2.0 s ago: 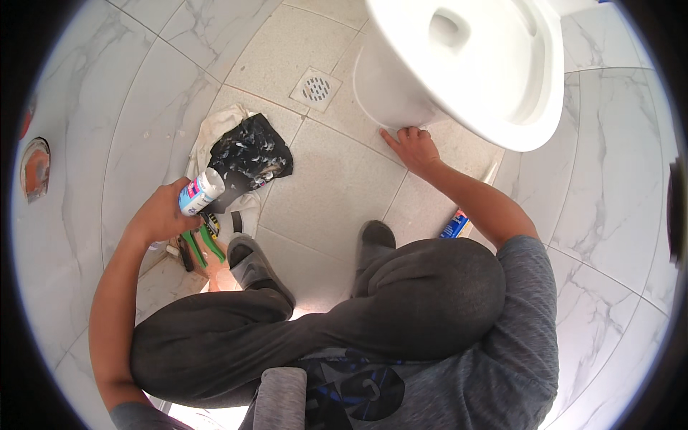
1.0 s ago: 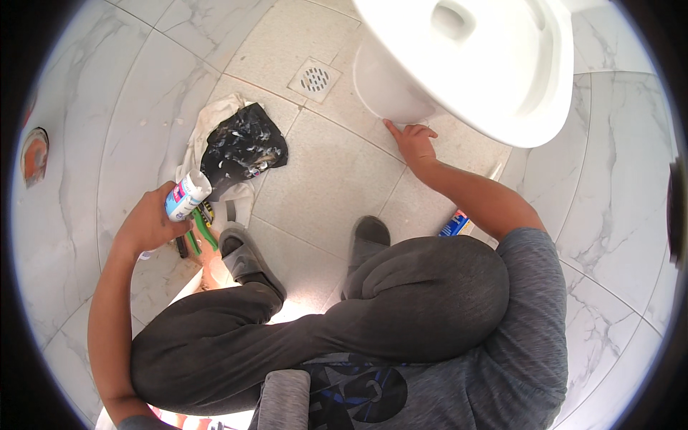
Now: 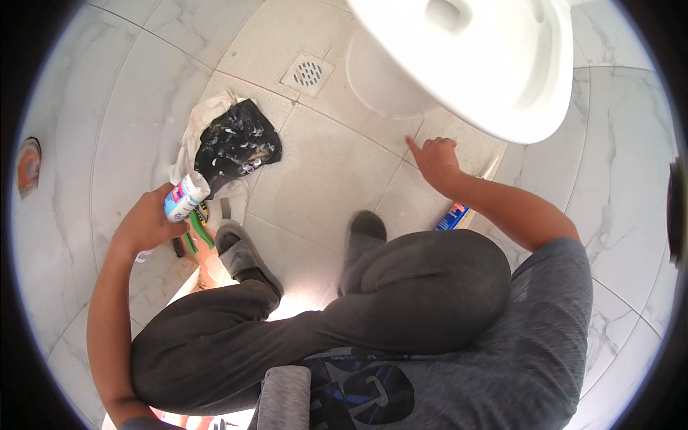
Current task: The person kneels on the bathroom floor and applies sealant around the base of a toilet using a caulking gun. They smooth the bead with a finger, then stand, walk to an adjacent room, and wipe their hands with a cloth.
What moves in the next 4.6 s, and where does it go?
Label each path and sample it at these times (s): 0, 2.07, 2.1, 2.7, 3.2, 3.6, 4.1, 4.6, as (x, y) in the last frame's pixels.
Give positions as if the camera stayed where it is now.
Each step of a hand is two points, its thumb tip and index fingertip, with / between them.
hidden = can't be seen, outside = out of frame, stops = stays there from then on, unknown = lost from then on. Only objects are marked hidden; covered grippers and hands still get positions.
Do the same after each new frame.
light blue sealant tube: (176, 207) (207, 178) (206, 178) (190, 177) (188, 196) (187, 204) (196, 200) (196, 200)
yellow caulking gun with cartridge: (453, 218) (453, 218) (453, 218) (453, 218) (453, 218) (453, 218) (450, 225) (417, 228)
left hand: (184, 230)/(176, 201) (221, 197)/(224, 170) (220, 198)/(224, 171) (204, 192)/(201, 175) (201, 193)/(185, 175) (217, 211)/(194, 196) (333, 187)/(317, 176) (389, 180)/(377, 176)
right hand: (432, 162)/(414, 135) (262, 195)/(230, 116) (263, 199)/(226, 121) (315, 180)/(283, 162) (445, 213)/(462, 192) (429, 256)/(448, 236) (432, 251)/(446, 228) (442, 287)/(447, 248)

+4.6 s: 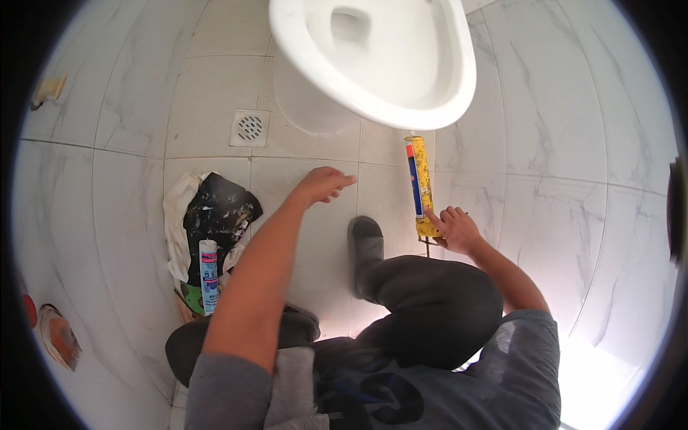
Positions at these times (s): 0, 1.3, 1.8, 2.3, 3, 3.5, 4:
yellow caulking gun with cartridge: (420, 190) (424, 225) (422, 221) (419, 216) (414, 211) (411, 208) (409, 206)
left hand: (355, 180)/(342, 183) (363, 151)/(363, 163) (364, 151)/(361, 163) stops
right hand: (438, 239)/(425, 207) (440, 209)/(429, 195) stops

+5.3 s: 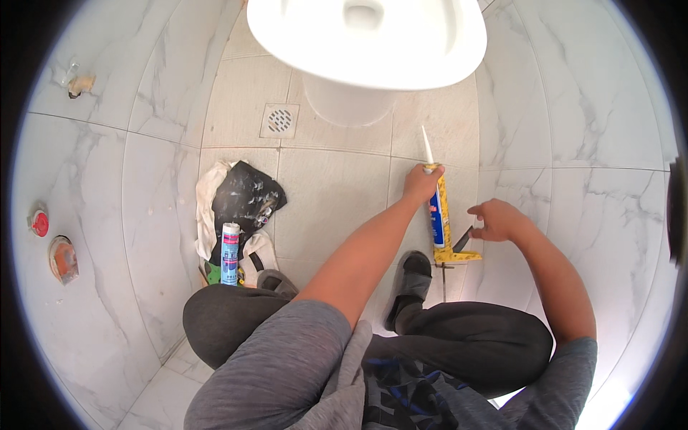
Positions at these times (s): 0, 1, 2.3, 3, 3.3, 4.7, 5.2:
left hand: (442, 168)/(429, 172) (251, 194)/(245, 168) (268, 188)/(245, 170) stops
right hand: (473, 237)/(471, 214) (338, 145)/(373, 135) (323, 144)/(352, 135) (362, 131)/(390, 122) (359, 138)/(389, 120) (263, 162)/(260, 144) (330, 150)/(348, 134)

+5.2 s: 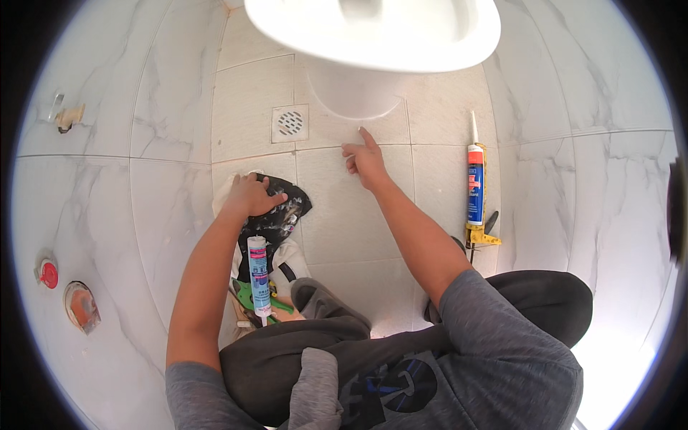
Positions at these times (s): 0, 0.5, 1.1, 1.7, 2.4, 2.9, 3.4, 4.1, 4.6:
light blue sealant tube: (259, 277) (259, 277) (260, 277) (263, 283) (255, 286) (261, 292) (243, 257) (245, 223) (202, 188)
left hand: (286, 197)/(263, 181) (257, 175)/(257, 166) (273, 269)/(255, 264) (277, 267)/(259, 268) (270, 273)/(255, 272) (279, 292)/(271, 280) (267, 250)/(260, 242) (235, 205)/(229, 212) (197, 183)/(184, 183)
right hand: (344, 148)/(359, 131) (328, 167)/(316, 153) (281, 268)/(265, 229) (288, 259)/(269, 231) (312, 236)/(300, 216) (353, 222)/(337, 202) (351, 233)/(326, 207) (477, 141)/(473, 126) (457, 151)/(487, 132)

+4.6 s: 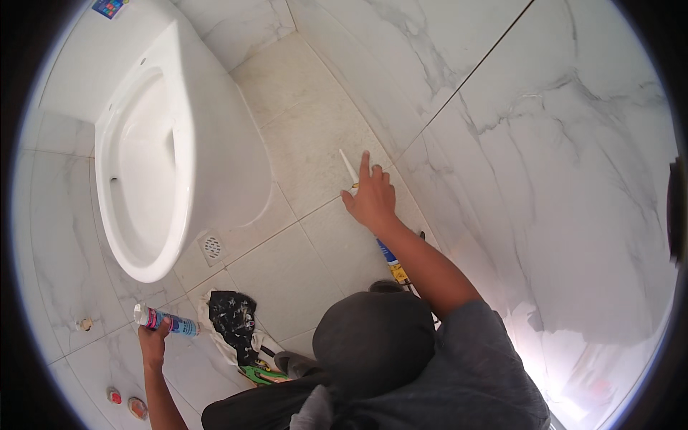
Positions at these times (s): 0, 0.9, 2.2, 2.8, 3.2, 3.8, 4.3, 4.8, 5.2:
light blue sealant tube: (167, 321) (180, 324) hidden outside (483, 146) (490, 284) (478, 328) (480, 305) (459, 321)
yellow caulking gun with cartridge: (384, 245) (384, 225) (436, 323) hidden (516, 371) (424, 365) (361, 334) (351, 273) (344, 293)
left hand: (166, 318)/(163, 318) (198, 317)/(195, 313) (54, 333)/(45, 289) (258, 63)/(263, 59) (478, 159)/(490, 143) (478, 287)/(494, 292) (467, 325)/(480, 337) (473, 306)/(482, 311) (452, 320)/(458, 323)
right hand: (346, 195)/(369, 153) (389, 246)/(409, 202) outside/(477, 213) unknown

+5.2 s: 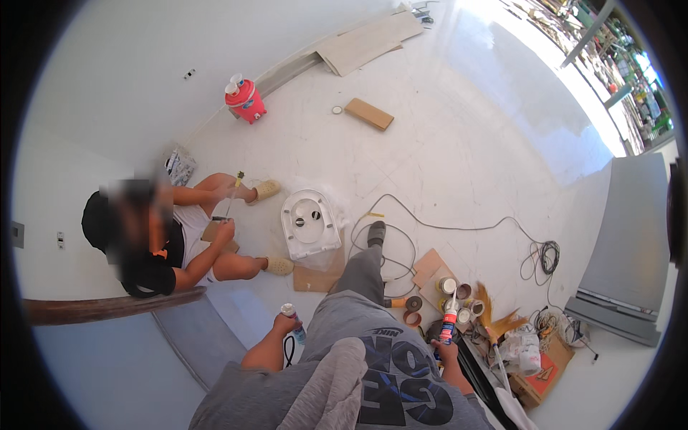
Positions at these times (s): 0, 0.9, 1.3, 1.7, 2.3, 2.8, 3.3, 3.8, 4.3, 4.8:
light blue sealant tube: (294, 324) (309, 231) (309, 223) (277, 215) hidden hidden (196, 210) stops
yellow caulking gun with cartridge: (446, 335) (461, 140) (396, 98) (326, 116) (315, 146) (327, 177) (339, 212) (332, 208) stops
left hand: (301, 325)/(291, 319) (295, 177)/(294, 192) (283, 184)/(291, 194) (258, 182)/(268, 183) (375, 205)/(387, 221) (465, 175)/(469, 185) (472, 145)/(473, 151) (432, 158)/(435, 159) (454, 122)/(457, 126) (503, 133)/(502, 135)
right hand: (432, 342)/(440, 344) (461, 162)/(467, 160) (407, 115)/(410, 113) (342, 122)/(343, 120) (333, 151)/(329, 151) (335, 179)/(331, 183) (340, 206)/(330, 215) (368, 168)/(360, 179) (322, 138)/(314, 151) (362, 128)/(353, 145)

